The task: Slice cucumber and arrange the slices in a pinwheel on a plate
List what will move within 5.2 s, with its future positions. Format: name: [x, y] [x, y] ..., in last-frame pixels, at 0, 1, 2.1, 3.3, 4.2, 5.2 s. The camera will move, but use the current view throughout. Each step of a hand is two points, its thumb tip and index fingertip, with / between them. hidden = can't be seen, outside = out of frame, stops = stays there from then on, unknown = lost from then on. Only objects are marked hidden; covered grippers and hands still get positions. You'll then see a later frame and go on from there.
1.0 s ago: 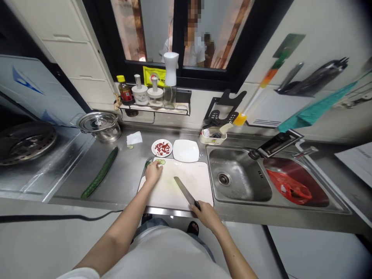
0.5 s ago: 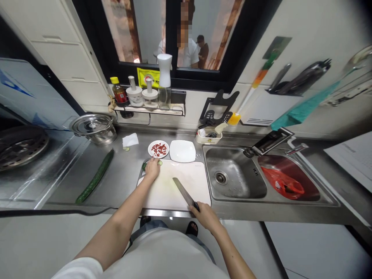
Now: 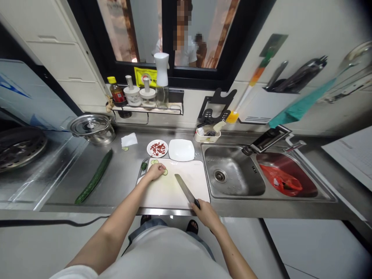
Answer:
kitchen knife with black handle: [187, 191] [182, 194] [180, 192] [179, 191] [180, 188] [187, 189]
right hand: [192, 203]/[194, 206] [189, 204]/[192, 207] [188, 203]/[189, 205] [187, 200]/[189, 203] [189, 198]/[190, 200] [194, 202]/[195, 205]

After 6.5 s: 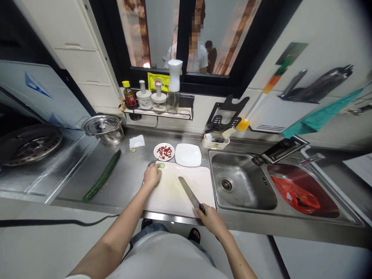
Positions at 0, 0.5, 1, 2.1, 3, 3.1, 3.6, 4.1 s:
kitchen knife with black handle: [191, 195] [193, 197] [193, 197] [185, 199] [182, 197] stops
round cucumber slice: [162, 165] [163, 166] [169, 177] [171, 181] stops
left hand: [159, 170]/[159, 166] [161, 166]/[161, 165] [167, 173]/[170, 174] [168, 178]/[169, 176] stops
right hand: [198, 208]/[199, 212] [200, 210]/[200, 215] [199, 211]/[200, 214] [191, 212]/[194, 215] [189, 208]/[190, 211] [189, 208]/[190, 210] [189, 208]/[190, 211] [191, 206]/[191, 207]

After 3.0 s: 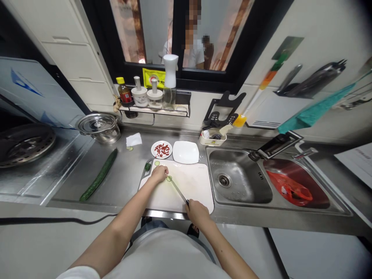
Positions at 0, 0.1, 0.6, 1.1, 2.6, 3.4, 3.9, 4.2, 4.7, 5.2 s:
kitchen knife with black handle: [181, 194] [181, 194] [180, 193] [181, 191] [191, 193] [191, 193] [192, 193] [193, 194] [191, 194] [184, 195]
round cucumber slice: [169, 179] [169, 179] [169, 179] [169, 179] [168, 181] [153, 186] [153, 186] [153, 186] hidden hidden
round cucumber slice: [157, 163] [157, 163] [157, 163] [157, 163] [157, 163] [157, 163] [157, 162] [160, 163] [170, 178] [169, 178]
left hand: [166, 175]/[167, 173] [166, 175]/[167, 174] [166, 176]/[167, 174] [166, 176]/[167, 174] [166, 181]/[165, 180] [151, 180]/[151, 178] [157, 163]/[156, 163] [158, 163]/[158, 163] [169, 174]/[171, 175] [167, 174]/[168, 172]
right hand: [187, 204]/[189, 207] [187, 204]/[188, 206] [188, 204]/[189, 207] [189, 202]/[190, 203] [197, 206]/[198, 209] [196, 204]/[197, 208] [196, 206]/[198, 209] [198, 206]/[199, 210] [197, 207]/[197, 210] [191, 207]/[194, 210]

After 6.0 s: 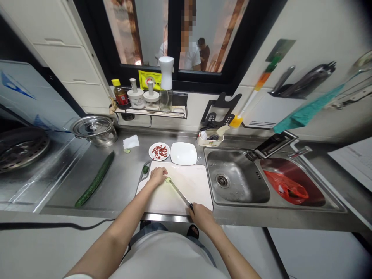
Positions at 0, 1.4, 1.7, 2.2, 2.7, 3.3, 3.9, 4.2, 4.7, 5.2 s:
kitchen knife with black handle: [182, 196] [180, 199] [180, 199] [178, 198] [180, 199] [180, 203] [185, 209] [187, 208] [184, 202] [182, 198]
round cucumber slice: [168, 181] [168, 180] [168, 180] [168, 180] [168, 180] [168, 180] [168, 180] [169, 180] [167, 180] [152, 192]
left hand: [166, 177]/[166, 174] [166, 177]/[166, 174] [165, 177]/[166, 174] [166, 177]/[166, 174] [165, 177]/[166, 174] [165, 177]/[166, 173] [164, 177]/[166, 175] [167, 179]/[167, 177] [166, 179]/[164, 179] [151, 192]/[149, 190]
right hand: [190, 208]/[192, 211] [188, 205]/[190, 207] [191, 208]/[193, 211] [188, 205]/[191, 208] [190, 201]/[191, 202] [191, 203]/[193, 205] [193, 210]/[195, 211] [192, 211]/[194, 214] [189, 206]/[191, 210] [189, 203]/[192, 208]

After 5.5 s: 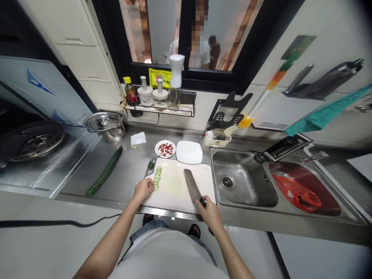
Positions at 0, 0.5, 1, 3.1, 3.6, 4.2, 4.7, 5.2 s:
kitchen knife with black handle: [194, 188] [209, 189] [209, 186] stops
white square plate: [189, 152] [189, 152] [189, 152] [186, 168] [182, 179] [181, 182] stops
left hand: [152, 188]/[153, 186] [156, 183]/[157, 181] [174, 170]/[173, 167] [172, 175]/[168, 178] [168, 188]/[163, 191] [167, 192]/[162, 194] [158, 189]/[156, 190] [155, 189]/[152, 187]
right hand: [198, 199]/[199, 201] [210, 195]/[212, 194] [211, 196]/[215, 197] [199, 178]/[201, 181] [194, 191]/[197, 195] [193, 196]/[195, 197] [195, 193]/[197, 192] [197, 193]/[198, 190]

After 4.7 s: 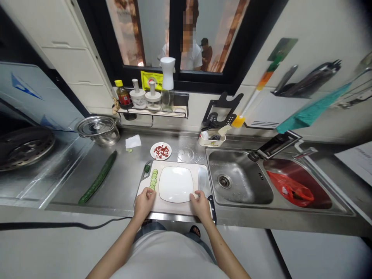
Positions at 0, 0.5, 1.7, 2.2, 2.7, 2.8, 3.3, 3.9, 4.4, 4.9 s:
round cucumber slice: [151, 190] [152, 191] [174, 195] [177, 185] [176, 182] [176, 181] [176, 177] stops
left hand: [154, 192]/[153, 194] [151, 192]/[148, 191] [174, 195]/[172, 193] [174, 182]/[172, 188] [175, 179]/[171, 179] [176, 179]/[171, 178] [177, 179]/[172, 173] [179, 177]/[173, 170] [177, 178]/[174, 172] [174, 177]/[175, 174]
right hand: [192, 194]/[194, 193] [193, 194]/[194, 191] [178, 194]/[177, 197] [181, 182]/[180, 185] [181, 183]/[175, 183] [181, 182]/[176, 182] [180, 181]/[176, 181] [180, 178]/[178, 180] [178, 178]/[178, 181] [178, 179]/[177, 178]

